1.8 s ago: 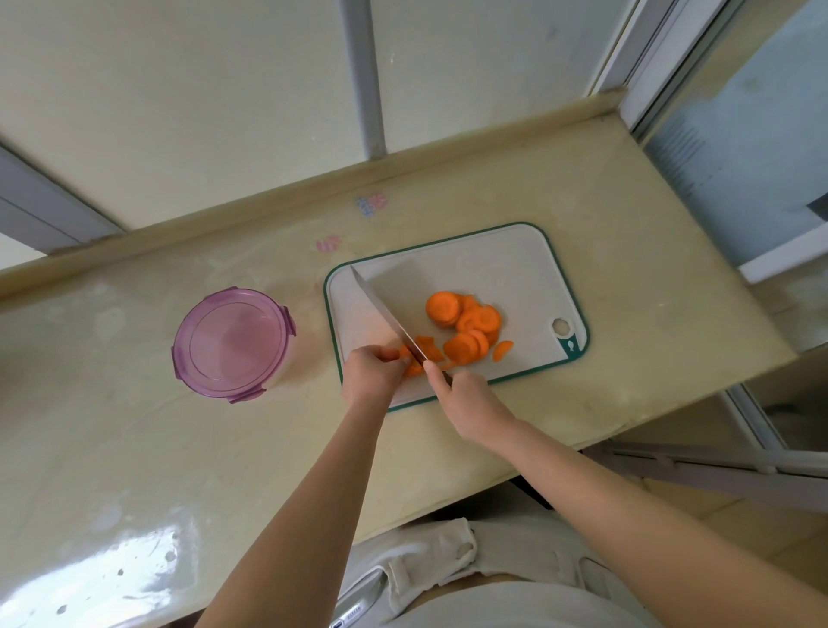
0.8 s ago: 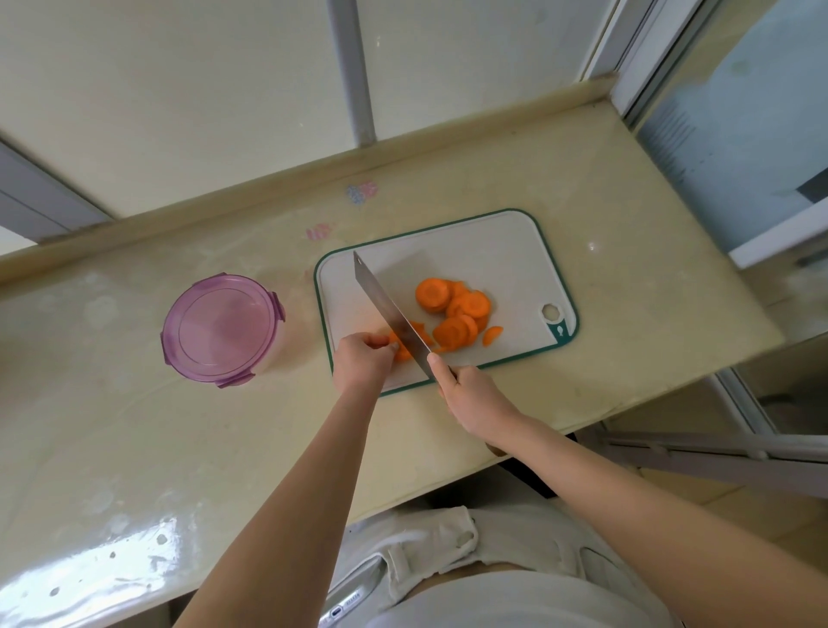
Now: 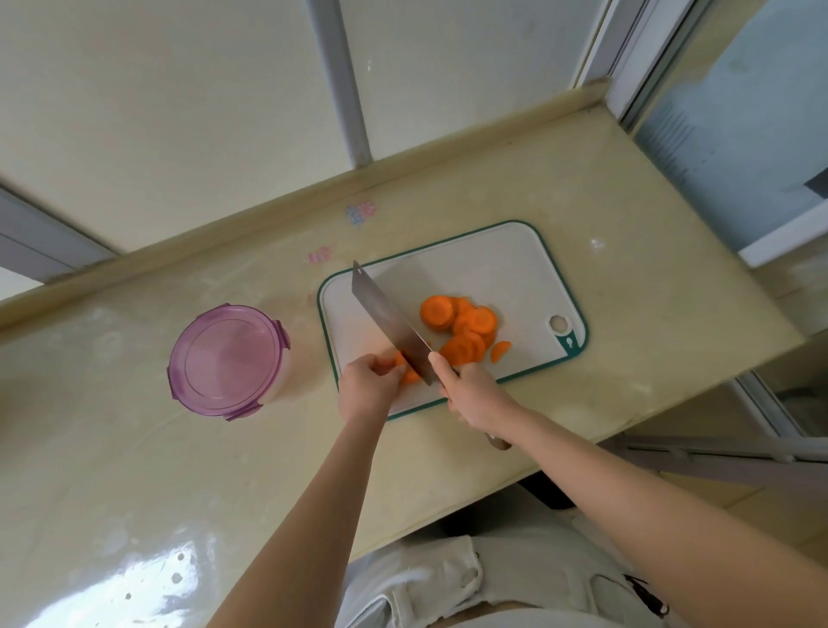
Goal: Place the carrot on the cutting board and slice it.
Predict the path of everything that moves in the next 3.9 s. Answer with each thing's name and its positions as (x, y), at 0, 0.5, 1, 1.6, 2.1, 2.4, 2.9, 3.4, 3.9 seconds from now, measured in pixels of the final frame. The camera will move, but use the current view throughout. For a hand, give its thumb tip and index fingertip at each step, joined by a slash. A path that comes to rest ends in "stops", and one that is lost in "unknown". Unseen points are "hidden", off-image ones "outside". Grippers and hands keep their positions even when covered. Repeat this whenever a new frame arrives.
steel cleaver with brown handle: (408, 337) (408, 342) (405, 347) (403, 340) (417, 327) (411, 348) (395, 351) (400, 340) (406, 352)
right hand: (426, 353)/(455, 395) (433, 369)/(456, 418) (426, 368)/(446, 415) (426, 358)/(447, 402) (441, 345)/(452, 392) (436, 364)/(449, 412) (415, 371)/(438, 421) (421, 362)/(440, 409) (429, 379)/(448, 427)

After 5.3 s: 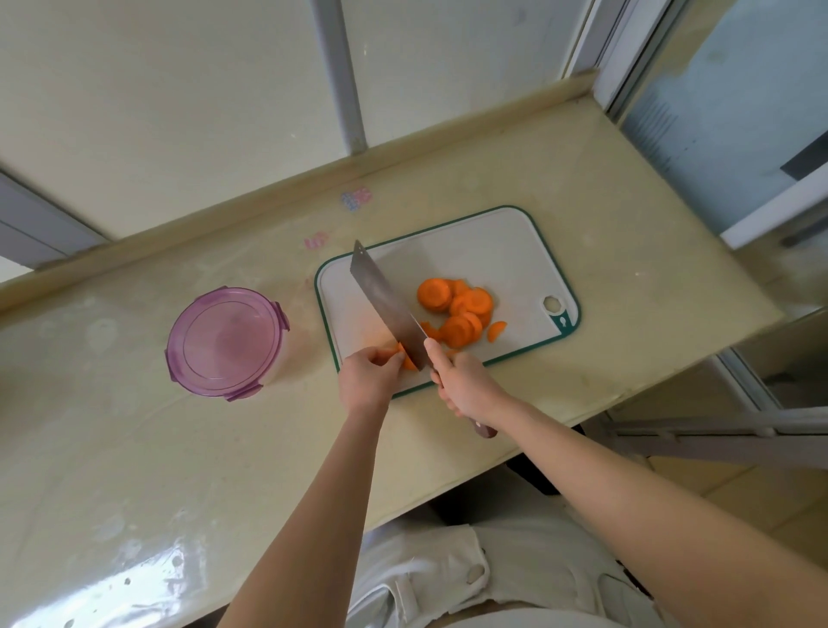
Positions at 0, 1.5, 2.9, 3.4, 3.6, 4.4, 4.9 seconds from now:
right hand: (428, 337)/(446, 377) (437, 346)/(455, 393) (435, 339)/(452, 383) (431, 349)/(455, 393) (430, 350)/(452, 396) (426, 354)/(448, 397) (414, 357)/(438, 394)

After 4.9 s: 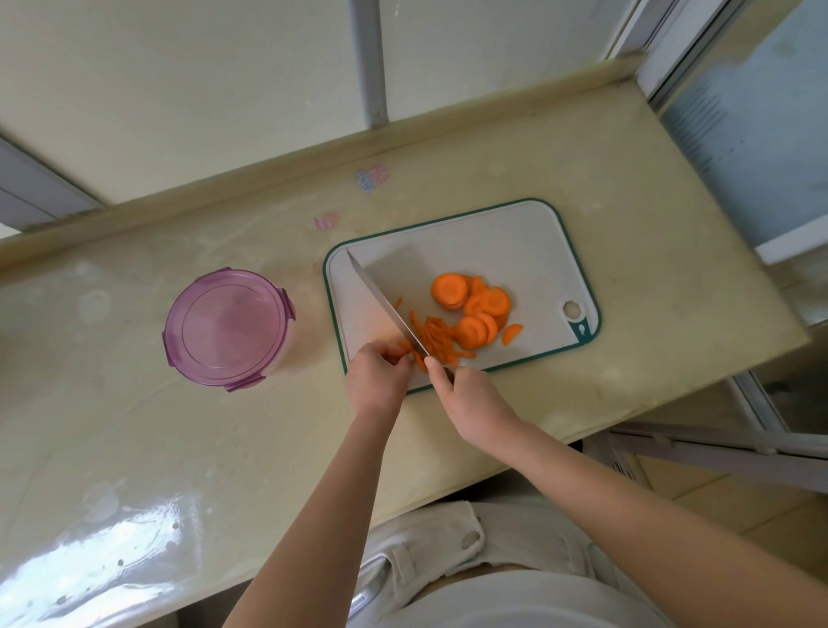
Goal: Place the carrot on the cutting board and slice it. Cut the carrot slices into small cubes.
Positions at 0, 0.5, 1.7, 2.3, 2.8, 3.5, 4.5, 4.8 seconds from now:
steel cleaver with brown handle: (404, 326) (427, 302) (423, 380) (435, 379) (468, 335) (479, 310) (474, 302) (460, 314)
left hand: (407, 353)/(407, 352) (395, 355)/(402, 348) (423, 321)/(415, 339) (398, 297)/(413, 295) (353, 312)/(368, 299) (458, 367)/(448, 355) (432, 356)/(427, 345) (413, 325)/(401, 290)
right hand: (426, 358)/(448, 399) (455, 334)/(471, 380) (461, 421)/(504, 402) (473, 409)/(521, 411) (497, 376)/(537, 406) (497, 357)/(515, 403) (491, 343)/(507, 393) (482, 357)/(502, 404)

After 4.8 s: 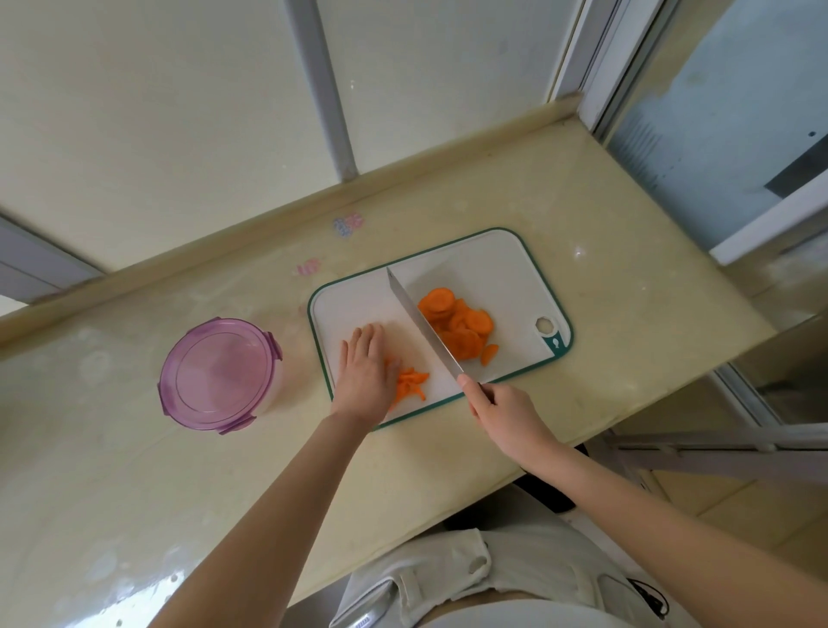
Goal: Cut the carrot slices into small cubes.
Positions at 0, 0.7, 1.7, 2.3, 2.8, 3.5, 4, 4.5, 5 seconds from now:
steel cleaver with brown handle: (435, 339) (420, 354) (434, 351) (418, 356) (419, 351) (401, 357) (413, 345) (415, 359) (403, 354)
left hand: (394, 355)/(381, 323) (357, 378)/(358, 354) (426, 381)/(415, 359) (409, 381)/(404, 369) (410, 379)/(401, 360) (407, 386)/(408, 380) (408, 381)/(409, 370) (401, 383)/(404, 378) (403, 383)/(406, 377)
right hand: (459, 377)/(483, 421) (448, 391)/(473, 435) (456, 390)/(479, 436) (442, 394)/(467, 440) (443, 384)/(461, 432) (424, 388)/(449, 432) (438, 367)/(460, 416) (442, 381)/(468, 430) (431, 388)/(461, 434)

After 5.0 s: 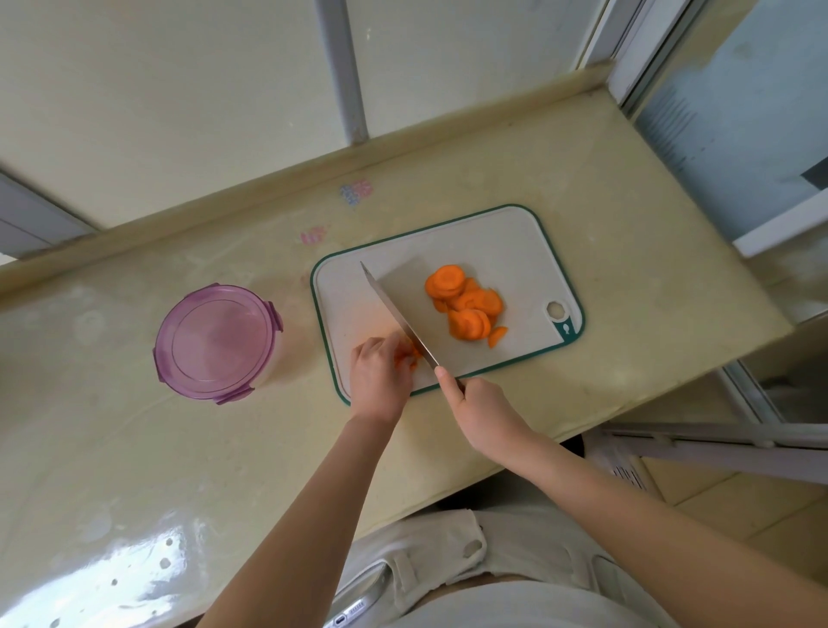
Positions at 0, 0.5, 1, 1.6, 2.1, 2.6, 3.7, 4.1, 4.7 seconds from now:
left hand: (406, 361)/(410, 355) (421, 377)/(400, 332) (405, 365)/(396, 335) (404, 359)/(402, 352) (404, 358)/(403, 347) (413, 362)/(397, 338) (400, 374)/(404, 362) (404, 369)/(409, 356) (403, 363)/(401, 350)
right hand: (437, 368)/(465, 416) (441, 364)/(467, 413) (445, 358)/(467, 404) (434, 360)/(460, 410) (429, 348)/(455, 393) (440, 351)/(463, 399) (421, 365)/(447, 410) (432, 343)/(458, 392) (434, 362)/(458, 413)

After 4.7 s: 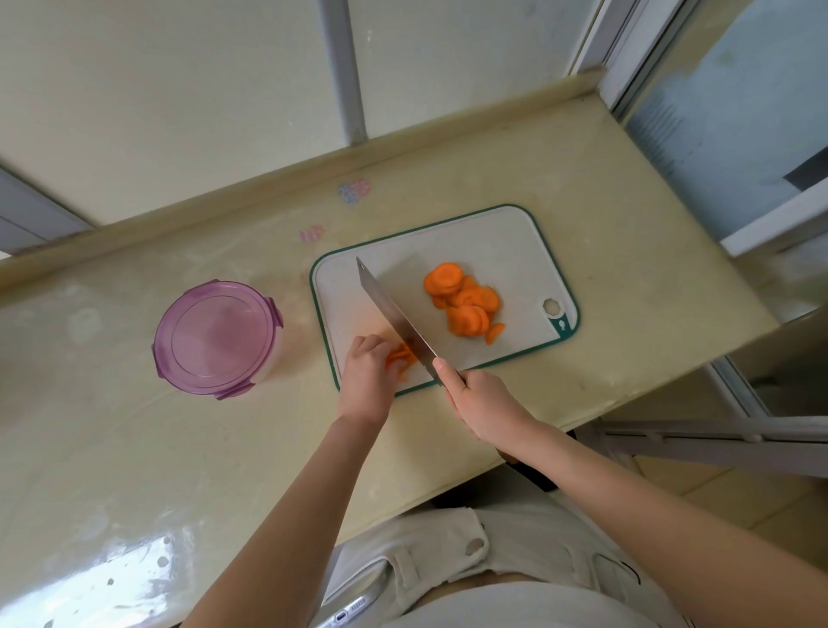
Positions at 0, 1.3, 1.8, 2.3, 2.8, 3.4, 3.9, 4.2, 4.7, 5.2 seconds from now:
steel cleaver with brown handle: (408, 334) (403, 330) (409, 328) (406, 321) (399, 327) (415, 303) (408, 325) (400, 330) (406, 332) (403, 321)
left hand: (402, 359)/(400, 347) (382, 360)/(378, 347) (393, 385)/(387, 350) (393, 377)/(391, 353) (392, 375)/(390, 351) (402, 365)/(398, 342) (395, 353)/(393, 339) (386, 354)/(396, 349) (387, 352)/(399, 343) (393, 347)/(397, 343)
right hand: (434, 357)/(458, 407) (426, 358)/(456, 403) (435, 355)/(457, 404) (430, 350)/(451, 399) (421, 355)/(445, 401) (437, 330)/(455, 375) (432, 350)/(452, 400) (423, 357)/(450, 404) (428, 348)/(450, 396) (423, 337)/(439, 384)

